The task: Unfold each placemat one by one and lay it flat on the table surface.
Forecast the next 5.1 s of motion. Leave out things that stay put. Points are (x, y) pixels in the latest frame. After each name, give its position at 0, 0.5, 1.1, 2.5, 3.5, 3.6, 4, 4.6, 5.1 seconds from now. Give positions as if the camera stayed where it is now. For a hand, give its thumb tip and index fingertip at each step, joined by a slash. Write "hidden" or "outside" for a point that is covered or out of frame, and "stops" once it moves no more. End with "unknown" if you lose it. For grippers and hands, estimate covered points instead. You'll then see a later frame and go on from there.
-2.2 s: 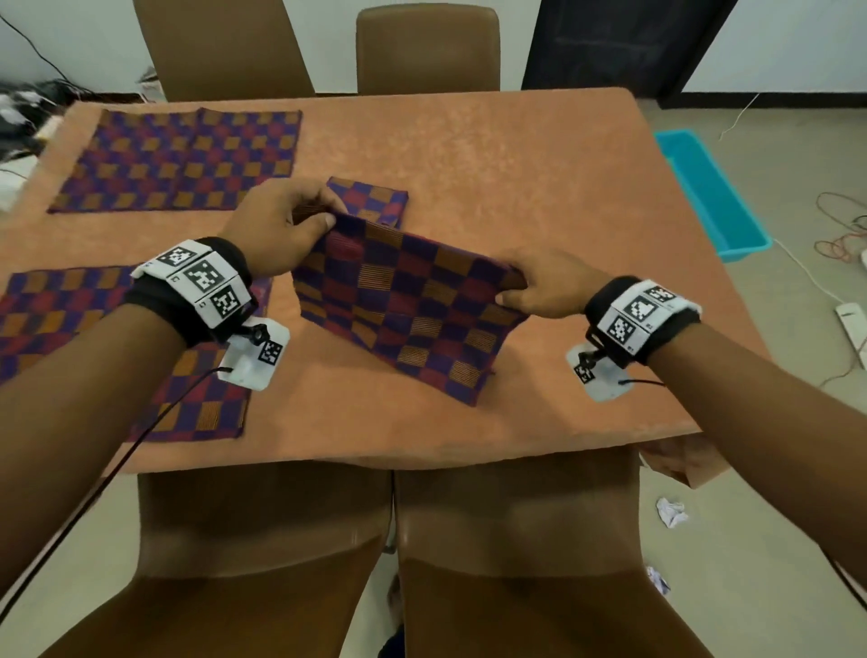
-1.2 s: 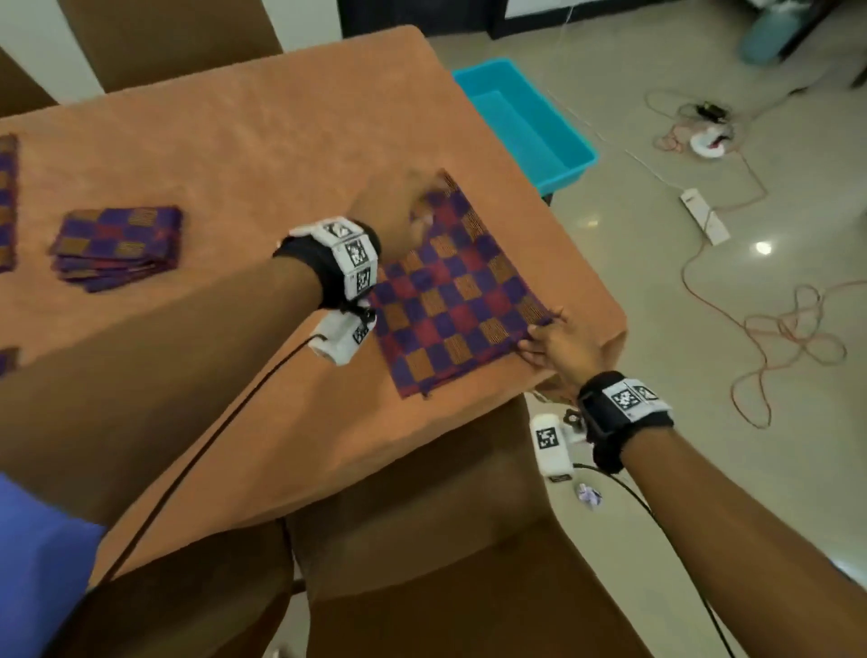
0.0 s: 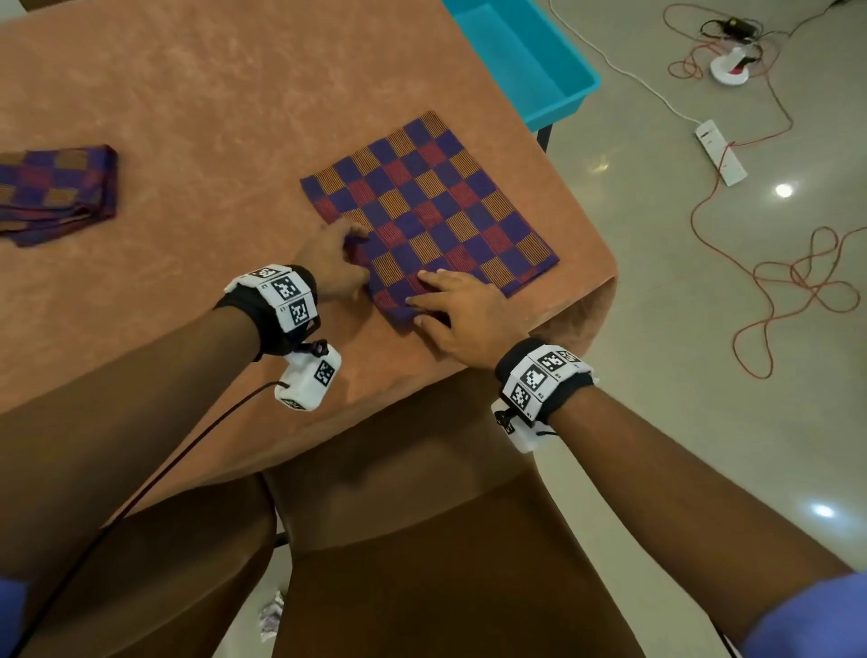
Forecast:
purple and orange checkered placemat: (427, 220) (407, 216) (242, 304) (336, 278) (347, 270) (348, 270) (345, 264) (343, 266) (342, 271)
left hand: (368, 276)/(364, 231) (332, 258)/(352, 248) (77, 395)/(106, 376) (308, 313)/(301, 275) (352, 322)/(341, 253) stops
right hand: (417, 315)/(409, 296) (389, 297)/(384, 265) (350, 344)/(327, 304) (483, 239)/(481, 224) (454, 208)/(419, 170) (460, 197)/(426, 152) (486, 228)/(465, 203) (454, 148)/(424, 109) (453, 184)/(458, 166)

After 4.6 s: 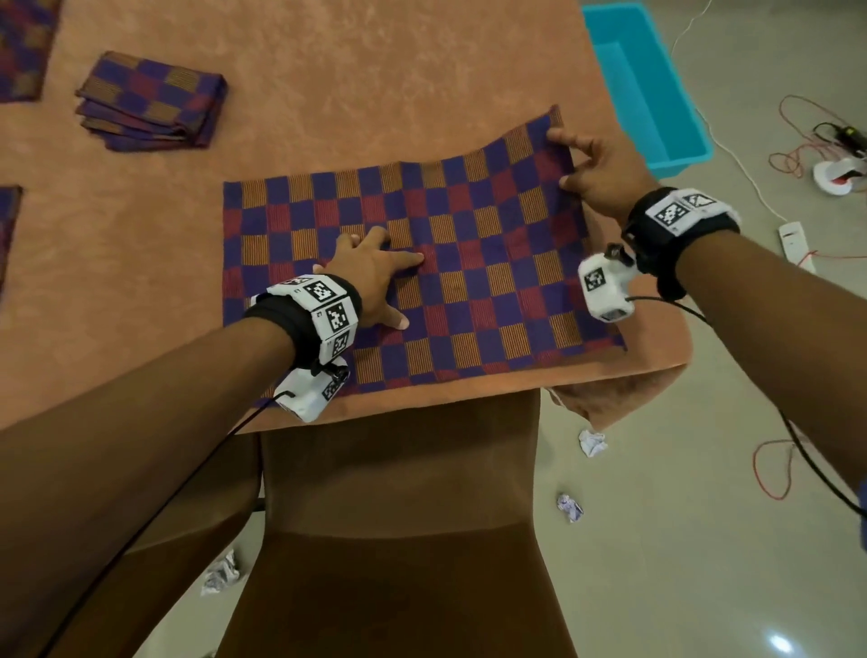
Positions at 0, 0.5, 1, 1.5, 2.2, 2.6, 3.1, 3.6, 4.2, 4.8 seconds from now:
purple and orange checkered placemat: (152, 102) (152, 102) (152, 102) (152, 102) (152, 102) (152, 102) (142, 100) (155, 52) (395, 24) (430, 78)
left hand: (406, 326)/(418, 255) (409, 323)/(420, 254) (397, 324)/(415, 269) (506, 362)/(499, 325) (534, 309)/(512, 296) (362, 216)/(317, 205) (337, 227)/(280, 199) (335, 235)/(275, 204) (360, 144)/(324, 126) (424, 101)/(412, 119)
right hand: (566, 182)/(549, 135) (555, 219)/(564, 202) (587, 266)/(570, 250) (618, 326)/(610, 302) (649, 297)/(627, 297) (469, 160)/(455, 170) (209, 130)/(175, 111) outside (472, 13)/(443, 31) (475, 124)/(453, 116)

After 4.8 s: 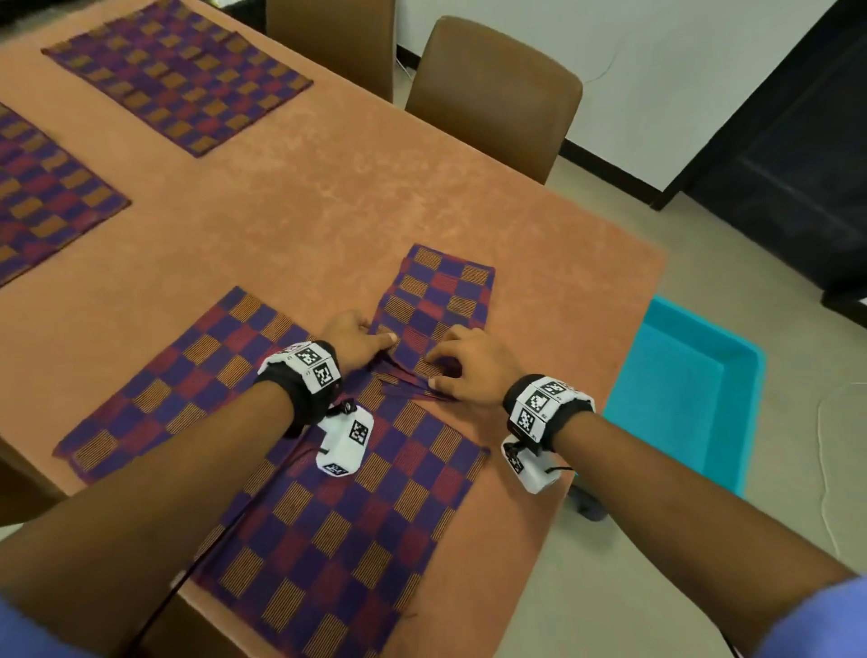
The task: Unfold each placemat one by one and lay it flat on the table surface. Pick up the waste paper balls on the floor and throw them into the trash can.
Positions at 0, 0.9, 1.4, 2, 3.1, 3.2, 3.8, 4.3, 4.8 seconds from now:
purple and orange checkered placemat: (433, 315) (426, 243) (361, 152) (381, 131) (479, 245) (478, 247) (484, 245) (484, 245) hidden
left hand: (398, 334)/(380, 339) (351, 148)/(349, 157) outside/(218, 4) (357, 188)/(348, 201) (517, 324)/(505, 327) (509, 326)/(498, 308) (558, 425)/(543, 401) outside/(575, 617) outside
right hand: (427, 379)/(427, 356) (517, 224)/(513, 220) (445, 12)/(432, 3) (535, 107)/(503, 99) (612, 245)/(601, 242) (610, 250)/(602, 247) (557, 346)/(555, 315) (576, 575)/(562, 518) outside

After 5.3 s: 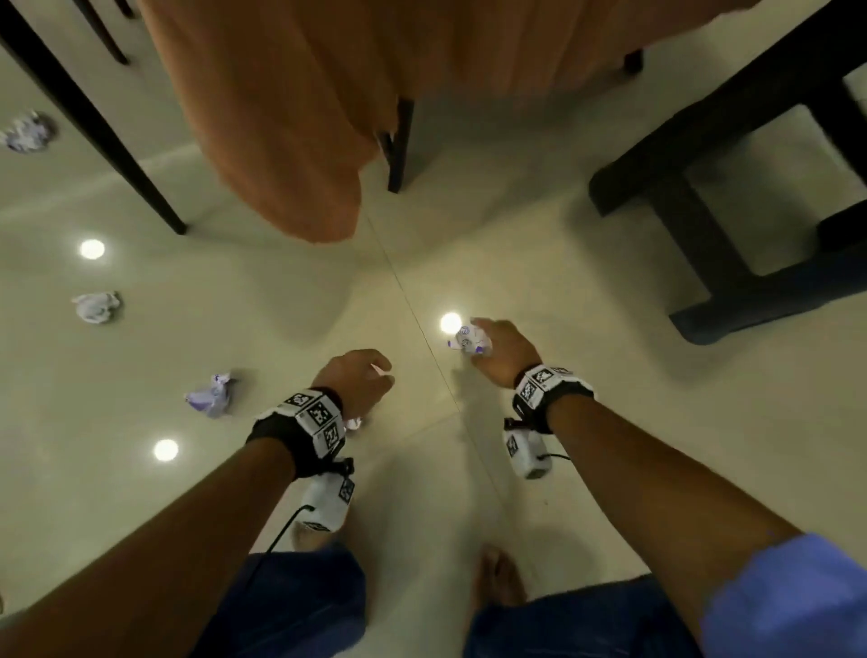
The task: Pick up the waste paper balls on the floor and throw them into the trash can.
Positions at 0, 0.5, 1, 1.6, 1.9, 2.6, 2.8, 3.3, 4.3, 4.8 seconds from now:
crumpled paper ball: (470, 341) (420, 381) hidden hidden hidden hidden hidden hidden hidden hidden
crumpled paper ball: (354, 423) (342, 435) (107, 498) outside outside outside outside outside outside outside
crumpled paper ball: (211, 395) (211, 395) (202, 403) (94, 347) (89, 326) hidden hidden hidden hidden hidden
crumpled paper ball: (27, 132) (27, 132) (27, 132) (27, 132) (27, 132) (21, 134) (33, 162) outside outside outside
left hand: (390, 378)/(391, 375) (343, 451)/(344, 425) (167, 459)/(177, 466) outside outside outside outside outside outside outside
right hand: (467, 358)/(472, 324) (423, 384)/(414, 391) (207, 422)/(186, 389) (81, 359)/(90, 351) (89, 323)/(61, 324) outside/(0, 135) outside/(10, 159) outside outside outside

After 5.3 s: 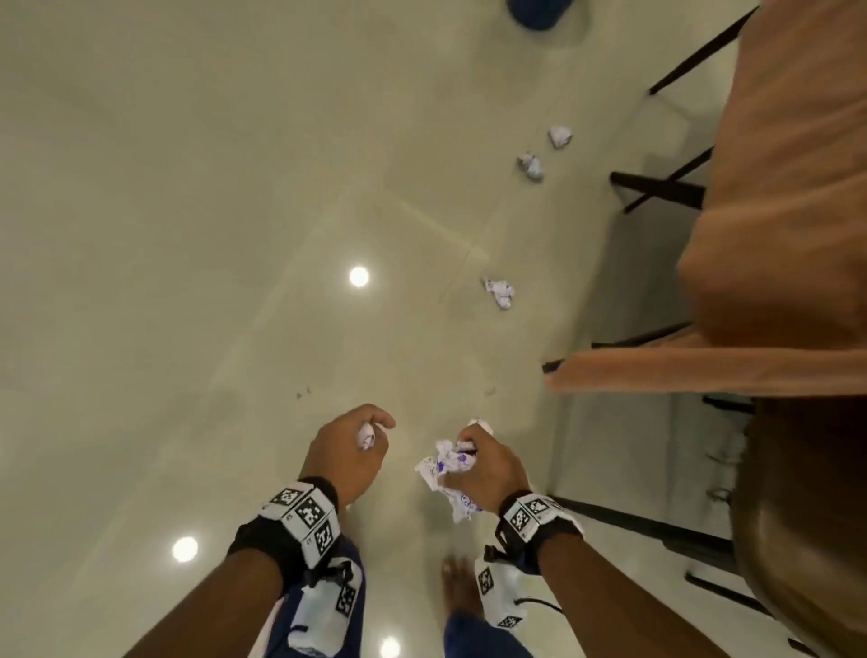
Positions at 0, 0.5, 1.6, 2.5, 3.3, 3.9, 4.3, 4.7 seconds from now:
crumpled paper ball: (366, 436) (422, 203) hidden hidden hidden hidden hidden hidden
crumpled paper ball: (444, 464) (507, 283) (503, 251) (531, 238) (495, 260) (518, 190) (544, 131) (528, 108)
crumpled paper ball: (461, 503) (506, 326) (497, 268) (518, 255) (476, 280) (509, 220) (539, 162) (525, 137)
crumpled paper ball: (478, 429) (535, 278) hidden hidden hidden hidden hidden hidden
crumpled paper ball: (500, 292) (500, 292) hidden (526, 245) hidden hidden hidden hidden
crumpled paper ball: (531, 167) (531, 167) (536, 174) (513, 169) (504, 185) (506, 146) (492, 105) (491, 51)
crumpled paper ball: (559, 136) (559, 136) (559, 136) (559, 136) (559, 136) (559, 136) (557, 135) (538, 124)
left hand: (379, 433)/(395, 430) (436, 211)/(451, 211) (528, 173)/(550, 167) (522, 166)/(508, 163) (514, 185)/(497, 177) (519, 144)/(499, 143) (505, 98)/(490, 104) (506, 43)/(488, 49)
right hand: (438, 476)/(460, 450) (493, 301)/(514, 286) (499, 257)/(508, 253) (521, 248)/(535, 246) (490, 267)/(499, 271) (517, 193)/(529, 193) (544, 133)/(572, 121) (527, 113)/(537, 113)

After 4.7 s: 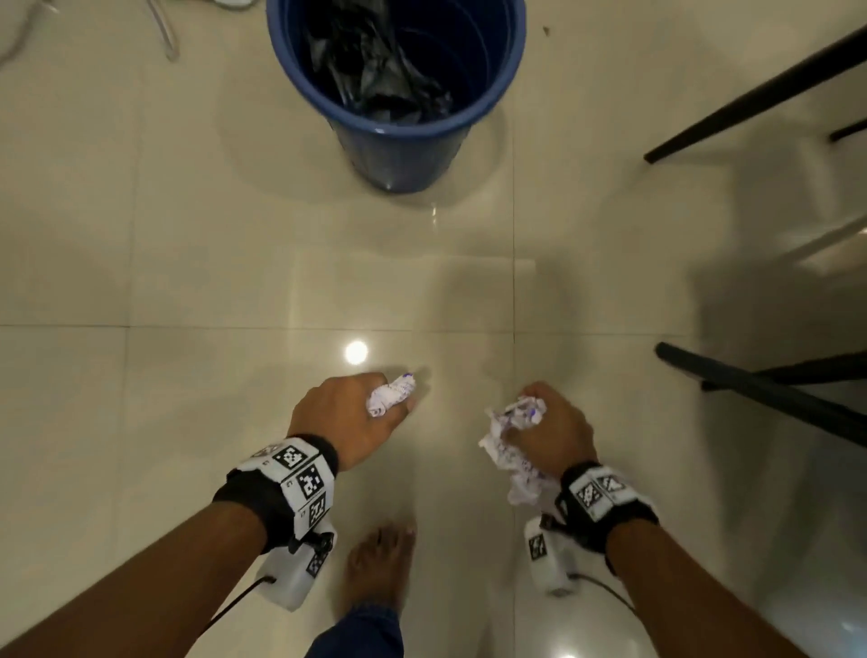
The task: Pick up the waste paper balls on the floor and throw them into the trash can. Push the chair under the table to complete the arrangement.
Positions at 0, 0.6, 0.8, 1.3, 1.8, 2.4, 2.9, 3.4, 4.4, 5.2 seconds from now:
crumpled paper ball: (505, 437) (457, 10) outside hidden hidden hidden hidden hidden hidden hidden
crumpled paper ball: (526, 484) (464, 79) (449, 19) hidden hidden hidden hidden hidden hidden hidden
crumpled paper ball: (390, 393) (334, 125) (335, 83) (412, 12) outside hidden hidden hidden hidden hidden
crumpled paper ball: (526, 411) outside outside hidden hidden hidden hidden hidden hidden hidden
left hand: (412, 394)/(384, 412) (370, 125)/(320, 150) (372, 82)/(327, 112) (442, 7)/(407, 38) outside unknown
right hand: (504, 429)/(519, 410) (443, 16)/outside outside outside outside unknown

